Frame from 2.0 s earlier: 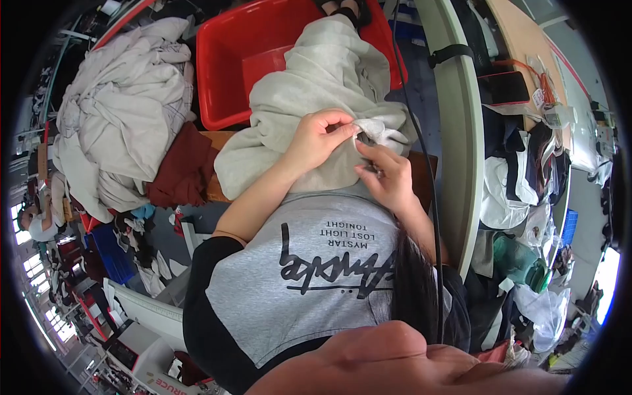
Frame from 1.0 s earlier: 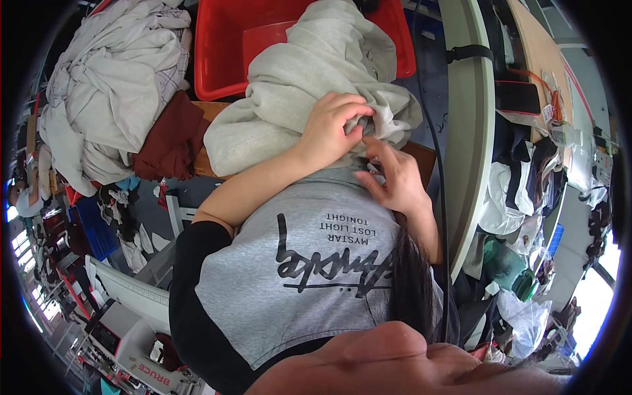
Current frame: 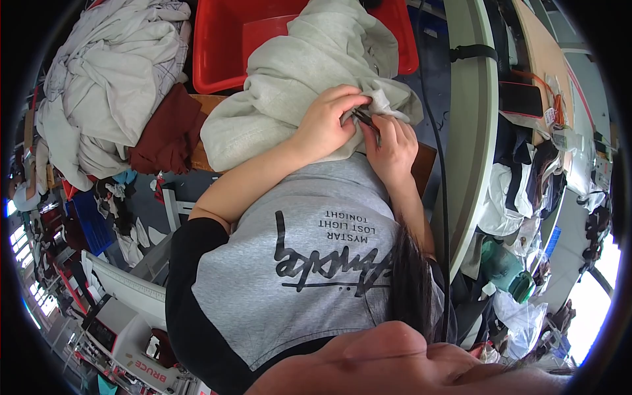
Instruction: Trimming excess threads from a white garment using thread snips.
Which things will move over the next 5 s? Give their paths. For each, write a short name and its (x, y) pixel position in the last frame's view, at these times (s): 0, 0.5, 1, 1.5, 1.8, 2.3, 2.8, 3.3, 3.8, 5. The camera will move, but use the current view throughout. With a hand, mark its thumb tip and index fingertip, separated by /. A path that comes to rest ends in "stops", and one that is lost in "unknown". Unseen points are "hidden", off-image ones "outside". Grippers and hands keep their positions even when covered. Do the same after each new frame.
off-white garment: (308, 77) (307, 79) (305, 79) (311, 64) (312, 51) (314, 60) (310, 69) (309, 70) (308, 71) (306, 127)
black thread snips: (365, 118) (362, 112) (358, 113) (354, 141) (337, 146) (362, 144) (361, 111) (359, 109) (352, 106) (326, 159)
left hand: (348, 118)/(367, 100) (348, 120)/(365, 99) (350, 121)/(367, 101) (359, 102)/(367, 100) (360, 90)/(369, 90) (355, 109)/(367, 94) (354, 129)/(372, 89) unknown
right hand: (365, 124)/(375, 120) (365, 121)/(373, 109) (363, 121)/(365, 111) (336, 133)/(355, 112) (346, 136)/(340, 128) (355, 142)/(360, 129) (368, 118)/(371, 108) (366, 116)/(368, 106) (359, 113)/(360, 104) (334, 142)/(329, 126)

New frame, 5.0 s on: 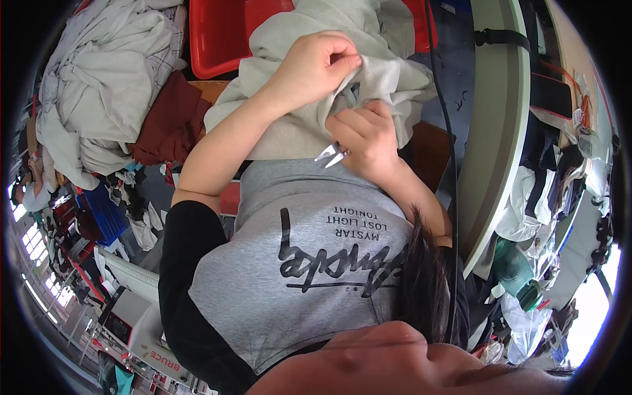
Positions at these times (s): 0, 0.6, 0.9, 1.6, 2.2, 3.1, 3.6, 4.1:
off-white garment: (311, 118) (318, 105) (315, 103) (318, 98) (312, 105) (311, 95) stops
black thread snips: (334, 154) (365, 83) (357, 81) (354, 85) (338, 129) (353, 76) (339, 75) (341, 74)
left hand: (356, 59)/(349, 62) (366, 52)/(366, 57) (365, 53)/(365, 58) (366, 54)/(368, 59) (344, 82)/(333, 73) (351, 52)/(349, 56) stops
right hand: (343, 133)/(337, 117) (369, 94)/(374, 77) (366, 87)/(368, 73) (357, 93)/(359, 79) (341, 111)/(341, 97) (362, 89)/(366, 65) (359, 84)/(350, 71) (368, 86)/(353, 72)

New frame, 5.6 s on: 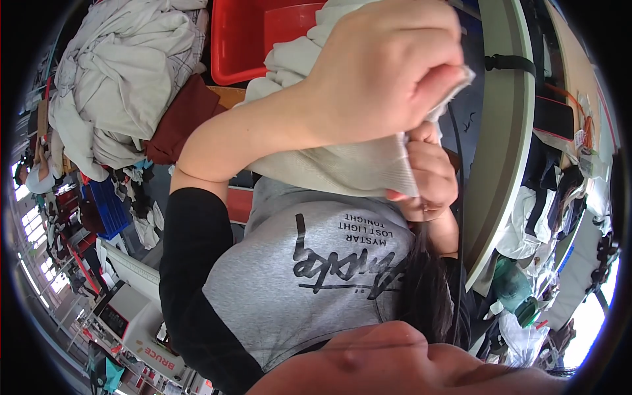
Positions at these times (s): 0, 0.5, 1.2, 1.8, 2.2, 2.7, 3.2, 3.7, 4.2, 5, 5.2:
off-white garment: (331, 160) (345, 53) (349, 60) (342, 128) stops
black thread snips: hidden (409, 166) (411, 158) (390, 139) (393, 125) (394, 124) (389, 116) stops
left hand: (443, 63)/(436, 57) (387, 128)/(400, 113) (369, 128)/(372, 114) (370, 117)/(376, 104) (368, 118)/(375, 105) unknown
right hand: (374, 189)/(386, 173) (393, 139)/(402, 126) (398, 134)/(409, 133) (376, 146)/(387, 129) (381, 134)/(395, 121) (383, 130)/(395, 117) (383, 121)/(393, 111) (381, 126)/(391, 111) (380, 124)/(391, 111) stops

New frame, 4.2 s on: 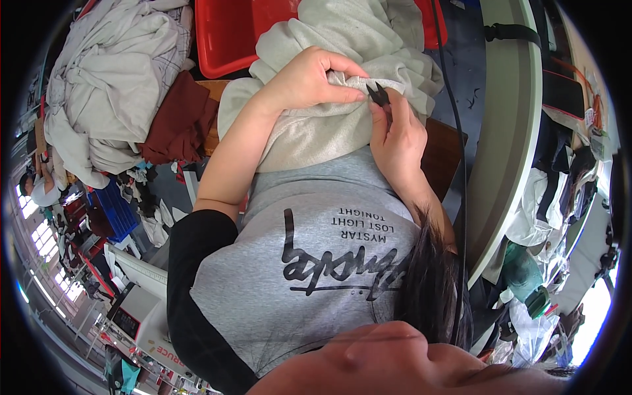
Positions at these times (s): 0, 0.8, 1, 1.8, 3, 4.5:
off-white garment: (331, 112) (331, 107) (331, 108) (329, 111) (346, 65) (340, 61)
black thread snips: (381, 99) (380, 99) (381, 99) (388, 103) (422, 111) (394, 102)
left hand: (355, 100)/(363, 82) (353, 84)/(362, 83) (353, 88)/(362, 84) (349, 94)/(361, 83) (331, 101)/(351, 102) (350, 115)/(347, 106)
right hand: (374, 105)/(384, 90) (371, 104)/(381, 91) (370, 105)/(380, 92) (374, 111)/(382, 100) (396, 103)/(404, 103) (376, 104)/(380, 95)

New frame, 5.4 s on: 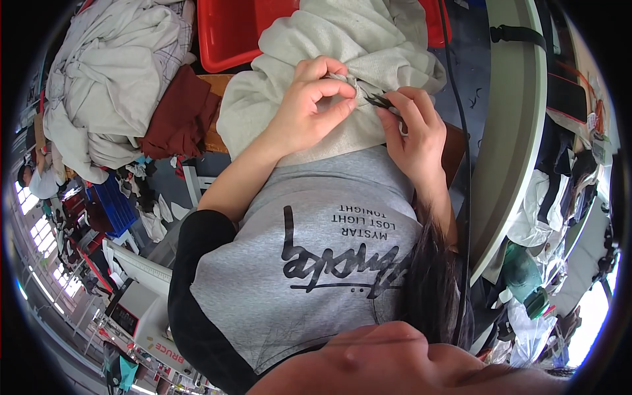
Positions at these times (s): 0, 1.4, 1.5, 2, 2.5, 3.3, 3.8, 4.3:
off-white garment: (341, 57) (337, 56) (336, 56) (329, 50) (328, 47) (339, 49) (343, 51) (337, 53)
black thread snips: (384, 103) (381, 111) (380, 110) (397, 103) (393, 92) (395, 109) (408, 100) (391, 119)
left hand: (352, 106)/(350, 98) (353, 109)/(350, 104) (351, 108)/(349, 103) (352, 107)/(352, 103) (352, 107)/(351, 102) (350, 123)/(351, 118) (347, 129)/(345, 125) (328, 130)/(327, 126)
right hand: (385, 109)/(389, 97) (376, 119)/(389, 108) (375, 119)/(389, 109) (376, 117)/(387, 87) (371, 87)/(374, 91) (371, 113)/(379, 113) (385, 97)/(388, 98) (373, 113)/(377, 93)

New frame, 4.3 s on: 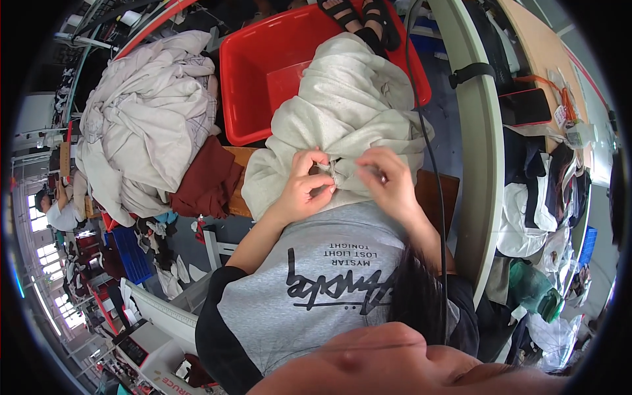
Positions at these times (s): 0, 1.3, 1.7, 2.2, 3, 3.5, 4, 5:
off-white garment: (334, 128) (335, 127) (335, 125) (335, 124) (334, 122) (345, 118) (351, 116) (352, 117)
black thread snips: (378, 175) (353, 177) (354, 167) (345, 172) (343, 173) (341, 167) (337, 169) (350, 152)
left hand: (332, 190)/(330, 186) (338, 177)/(333, 176) (336, 173)/(331, 169) (330, 174)/(330, 168) (329, 168)/(330, 165) (328, 161)/(330, 160) (323, 160)/(325, 159) (328, 163)/(325, 161)
right hand: (364, 172)/(365, 156) (356, 176)/(348, 169) (349, 169)/(350, 161) (351, 170)/(344, 162) (349, 170)/(338, 161) (344, 162)/(338, 155) (341, 165)/(338, 159) (345, 153)/(345, 144)

